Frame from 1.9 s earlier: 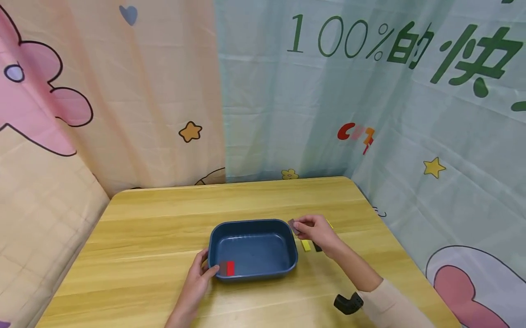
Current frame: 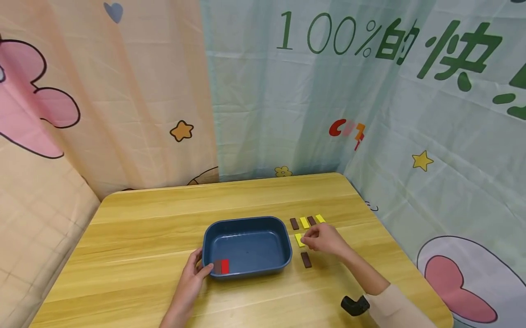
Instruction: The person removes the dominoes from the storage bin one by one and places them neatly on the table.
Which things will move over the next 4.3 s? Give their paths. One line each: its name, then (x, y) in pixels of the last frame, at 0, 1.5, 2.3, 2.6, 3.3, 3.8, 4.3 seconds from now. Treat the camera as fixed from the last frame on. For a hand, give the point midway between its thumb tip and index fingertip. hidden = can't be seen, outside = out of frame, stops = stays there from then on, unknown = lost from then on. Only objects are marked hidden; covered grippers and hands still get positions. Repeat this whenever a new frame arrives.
right hand: (302, 243) (255, 238) (226, 243) (222, 252) (224, 270) (223, 267) (225, 259)

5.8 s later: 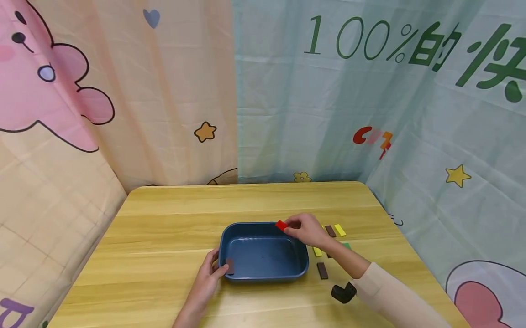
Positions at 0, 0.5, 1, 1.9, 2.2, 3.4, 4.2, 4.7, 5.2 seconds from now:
red domino: (282, 226) (292, 228) (306, 233) (331, 259) (334, 267) (336, 272) stops
right hand: (282, 231) (292, 232) (307, 238) (332, 265) (336, 274) (331, 260) (289, 243) (247, 247) (234, 255)

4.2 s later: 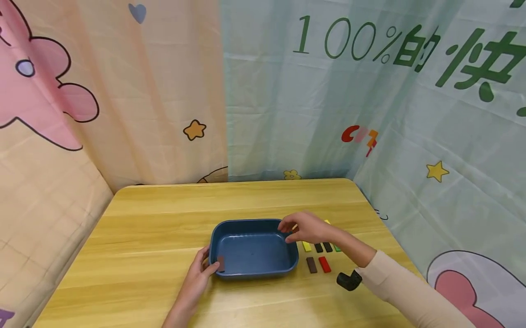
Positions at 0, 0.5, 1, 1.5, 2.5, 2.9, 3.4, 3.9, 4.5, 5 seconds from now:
brown domino: (221, 263) (221, 263) (221, 263) (221, 263) (228, 255) (235, 246) (249, 244) (263, 239) (283, 231) (304, 236)
right hand: (279, 239) (239, 244) (225, 253) (222, 268) (228, 258) (234, 248) (249, 248) (263, 241) (284, 234) (303, 235)

